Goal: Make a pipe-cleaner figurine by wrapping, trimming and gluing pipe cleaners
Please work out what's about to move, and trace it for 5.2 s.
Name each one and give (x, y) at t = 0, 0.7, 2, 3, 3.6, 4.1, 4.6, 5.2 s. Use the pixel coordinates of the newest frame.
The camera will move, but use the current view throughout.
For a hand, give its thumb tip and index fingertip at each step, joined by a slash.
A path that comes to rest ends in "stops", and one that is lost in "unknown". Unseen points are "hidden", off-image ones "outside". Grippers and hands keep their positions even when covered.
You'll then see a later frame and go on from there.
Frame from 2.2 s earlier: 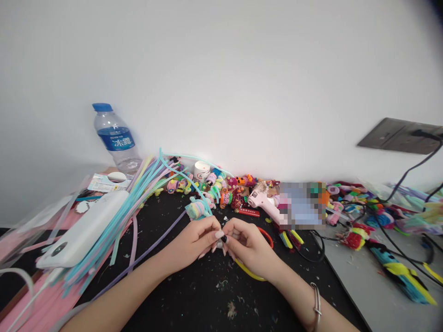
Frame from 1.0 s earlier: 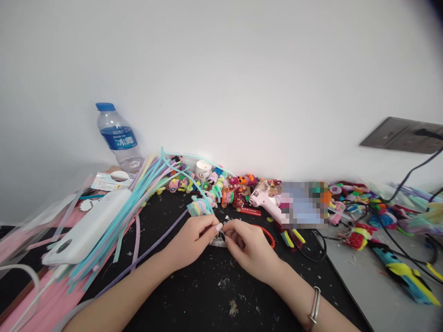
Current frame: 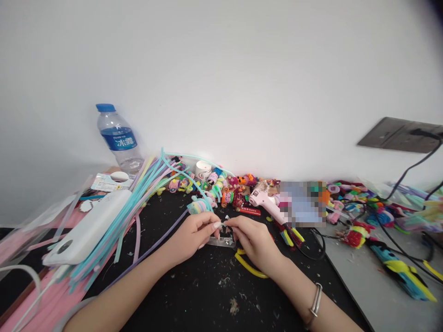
scissors with red and yellow handles: (239, 246) (239, 246) (250, 239) hidden (246, 245) (246, 241) (254, 232) (254, 232)
small light-blue pipe cleaner piece: (223, 225) (217, 217) (212, 212) (216, 218) (216, 219) (216, 217) (223, 234) (223, 226)
left hand: (221, 222)/(219, 235) (215, 218)/(214, 228) (212, 215)/(211, 225) (216, 220)/(214, 233) (216, 220)/(213, 233) (214, 218)/(213, 230) (217, 233)/(225, 239) (219, 226)/(226, 225)
right hand: (235, 228)/(224, 227) (244, 224)/(238, 221) (244, 249)/(256, 250) unknown

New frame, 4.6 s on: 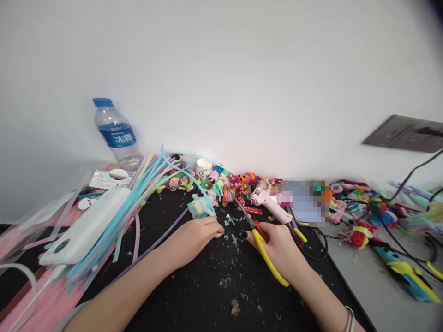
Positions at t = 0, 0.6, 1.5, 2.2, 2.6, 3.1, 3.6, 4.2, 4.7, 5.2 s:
scissors with red and yellow handles: (258, 233) (256, 233) (256, 231) (258, 238) (259, 238) (255, 238) (256, 236) (253, 238) (252, 242) (252, 243)
small light-blue pipe cleaner piece: (224, 233) (225, 225) (225, 221) (236, 234) (237, 234) (237, 237) (231, 230) (216, 207) stops
left hand: (219, 233)/(226, 238) (220, 225)/(228, 224) (222, 220)/(222, 221) (232, 232)/(233, 218) (231, 235)/(235, 223) (231, 237)/(234, 243) (230, 229)/(229, 238) (218, 207)/(218, 211) (218, 209)/(218, 217) (218, 209)/(218, 217)
right hand: (248, 232)/(266, 245) (248, 236)/(265, 246) (249, 233)/(265, 243) (239, 237)/(247, 234) (237, 238)/(247, 232) (240, 241)/(249, 235) (242, 240)/(249, 234) (247, 243)/(260, 245) (244, 248)/(261, 252) (243, 247)/(263, 253)

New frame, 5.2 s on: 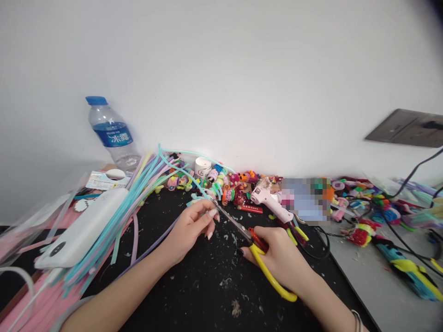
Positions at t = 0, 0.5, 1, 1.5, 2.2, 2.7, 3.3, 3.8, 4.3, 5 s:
scissors with red and yellow handles: (253, 243) (264, 232) (254, 240) (254, 240) (257, 238) (266, 236) (261, 237) (262, 236) (268, 230) (250, 227)
small light-blue pipe cleaner piece: (216, 209) (215, 208) (215, 209) (215, 210) (215, 207) (234, 241) (235, 243) (235, 245) (230, 234) (227, 229)
left hand: (218, 209)/(217, 217) (216, 208)/(216, 212) (215, 208)/(216, 216) (215, 210)/(215, 219) (215, 208)/(215, 214) (231, 241)/(228, 251) (231, 245)/(231, 253) (233, 248)/(231, 255) (228, 235)/(225, 247) (226, 230)/(222, 245)
right hand: (244, 247)/(264, 253) (250, 237)/(268, 235) (247, 248)/(263, 246) (247, 248)/(265, 246) (248, 243)/(269, 245) (242, 241)/(253, 239) (237, 248)/(249, 241) (237, 246)/(250, 239) (245, 231)/(253, 230) (250, 233)/(244, 219)

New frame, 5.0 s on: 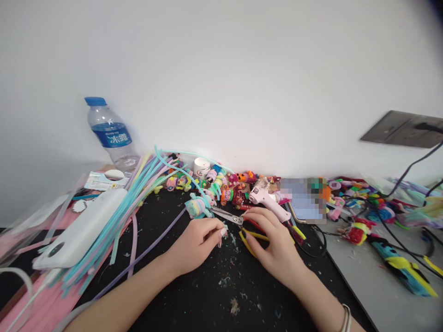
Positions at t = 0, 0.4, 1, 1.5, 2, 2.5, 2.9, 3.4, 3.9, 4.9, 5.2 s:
small light-blue pipe cleaner piece: (226, 229) (230, 234) (229, 234) (229, 234) (230, 232) (230, 231) (231, 234) (232, 237) (231, 235) (229, 235) (229, 232)
left hand: (225, 229)/(221, 244) (228, 237)/(226, 256) (226, 239)/(222, 253) (225, 237)/(224, 249) (227, 236)/(228, 243) (226, 233)/(230, 241) (226, 233)/(227, 245) (226, 238)/(225, 249) (228, 237)/(226, 249) (229, 233)/(226, 250) (228, 232)/(227, 244)
right hand: (249, 232)/(242, 219) (240, 240)/(230, 235) (238, 239)/(227, 234) (239, 238)/(229, 235) (238, 238)/(230, 239) (238, 238)/(228, 233) (240, 234)/(234, 240) (239, 239)/(233, 246) (240, 237)/(235, 246) (239, 240)/(231, 242) (239, 236)/(230, 238)

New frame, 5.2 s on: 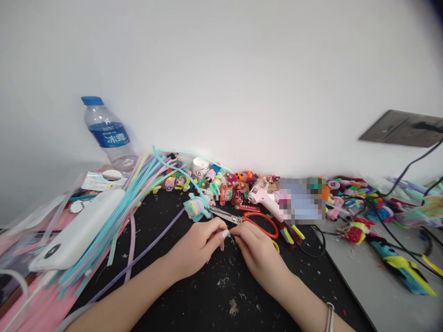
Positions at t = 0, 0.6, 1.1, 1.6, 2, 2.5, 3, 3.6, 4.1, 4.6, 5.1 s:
scissors with red and yellow handles: (246, 224) (246, 224) (246, 227) (249, 231) (239, 237) (239, 238) (239, 239) (247, 232) (245, 222) stops
small light-blue pipe cleaner piece: (228, 232) (227, 233) (211, 207) (207, 202) (207, 207) (208, 208) (208, 209) (212, 207) (228, 230) (231, 238) (235, 233)
left hand: (227, 232)/(225, 245) (225, 233)/(224, 247) (211, 208)/(212, 216) (206, 204)/(208, 209) (209, 210)/(211, 220) (209, 210)/(211, 219) (209, 209)/(212, 219) (212, 209)/(213, 220) (227, 229)/(225, 242) (227, 236)/(227, 249) (215, 219)/(219, 224)
right hand: (238, 236)/(228, 238) (238, 236)/(228, 235) (257, 241)/(253, 226) (243, 240)/(251, 231) (235, 246)/(246, 246) (233, 248)/(246, 250) (232, 249)/(246, 251) (239, 235)/(253, 245) (250, 231)/(241, 223) (242, 242)/(230, 243) (243, 234)/(236, 237)

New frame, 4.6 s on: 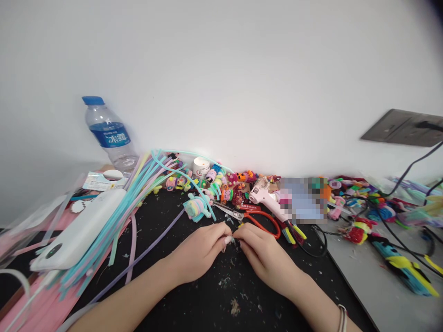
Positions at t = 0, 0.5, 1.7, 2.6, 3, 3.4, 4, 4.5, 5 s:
left hand: (228, 236)/(228, 249) (216, 219)/(220, 224) (220, 234)/(225, 231) (226, 232)/(229, 239) (228, 239)/(230, 247) (231, 245)/(233, 244) (228, 241)/(233, 247) (230, 240)/(234, 241) (228, 237)/(233, 239)
right hand: (243, 242)/(232, 243) (244, 234)/(237, 237) (235, 232)/(230, 234) (239, 232)/(237, 231) (237, 234)/(237, 245) (239, 231)/(241, 244) (238, 234)/(240, 246) (239, 230)/(243, 244) (240, 229)/(238, 241)

